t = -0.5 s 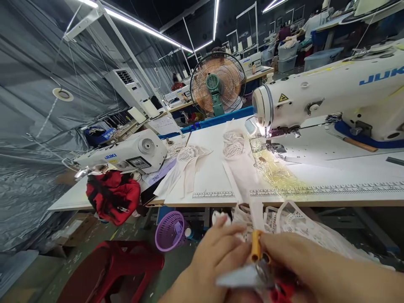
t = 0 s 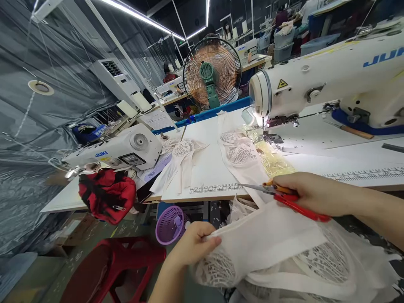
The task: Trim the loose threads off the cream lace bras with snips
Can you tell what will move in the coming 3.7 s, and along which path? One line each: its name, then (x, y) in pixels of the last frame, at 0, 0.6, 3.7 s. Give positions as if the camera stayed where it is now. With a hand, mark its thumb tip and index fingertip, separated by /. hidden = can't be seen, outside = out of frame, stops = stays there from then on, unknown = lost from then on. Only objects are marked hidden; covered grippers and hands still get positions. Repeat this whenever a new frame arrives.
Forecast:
scissors with red and orange handles: (281, 194) (268, 193) hidden
cream lace bra: (265, 244) (271, 235) (249, 243)
left hand: (221, 238)/(211, 248) (265, 217)/(261, 214) (240, 202)/(234, 209)
right hand: (286, 203)/(290, 199) (276, 206)/(278, 201) unknown

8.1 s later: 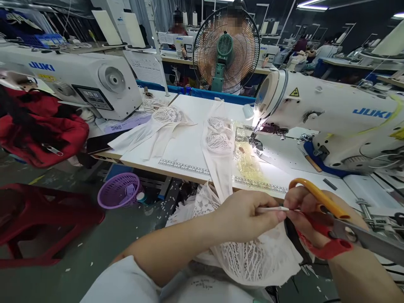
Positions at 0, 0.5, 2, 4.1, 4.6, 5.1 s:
scissors with red and orange handles: (335, 227) (318, 208) (271, 174) stops
cream lace bra: (259, 252) (255, 251) (247, 235) (233, 251) (234, 232) (233, 235)
left hand: (287, 218)/(279, 220) (269, 208)/(267, 217) (210, 185)/(218, 183) (219, 218)/(216, 208) (212, 279)/(208, 272) (216, 255)/(221, 253)
right hand: (290, 208)/(303, 217) (278, 206)/(293, 209) (260, 217)/(250, 217) unknown

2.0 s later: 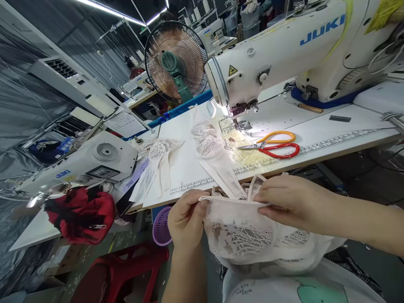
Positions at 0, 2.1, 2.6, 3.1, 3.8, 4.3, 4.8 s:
cream lace bra: (252, 231) (245, 253) (242, 233) (246, 234) (255, 229) (271, 235) (275, 234)
left hand: (203, 201)/(205, 198) (222, 228)/(218, 218) (232, 288)/(232, 281) (232, 263)/(235, 260) (219, 202)/(222, 217) (264, 229)/(261, 215) (265, 217)/(263, 223)

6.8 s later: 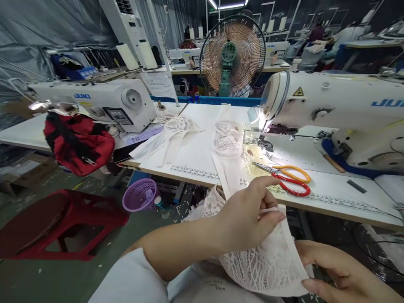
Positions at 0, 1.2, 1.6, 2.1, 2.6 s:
scissors with red and orange handles: (284, 177) (284, 177) (282, 177) (283, 195) (285, 226)
cream lace bra: (265, 261) (261, 247) (247, 241) (245, 243) (244, 245)
left hand: (280, 217)/(281, 185) (274, 204)/(266, 209) (253, 194)/(247, 198) (257, 198)/(251, 201) (255, 199)/(249, 202)
right hand: (305, 285)/(301, 281) (281, 191)/(278, 199) (294, 185)/(293, 186) unknown

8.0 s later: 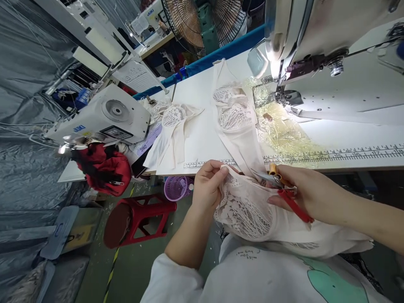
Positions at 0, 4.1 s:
scissors with red and orange handles: (282, 186) (370, 154)
cream lace bra: (259, 215) (281, 177)
left hand: (232, 167)/(226, 171) (238, 170)/(239, 172)
right hand: (268, 194)/(277, 191) (332, 158)/(332, 160)

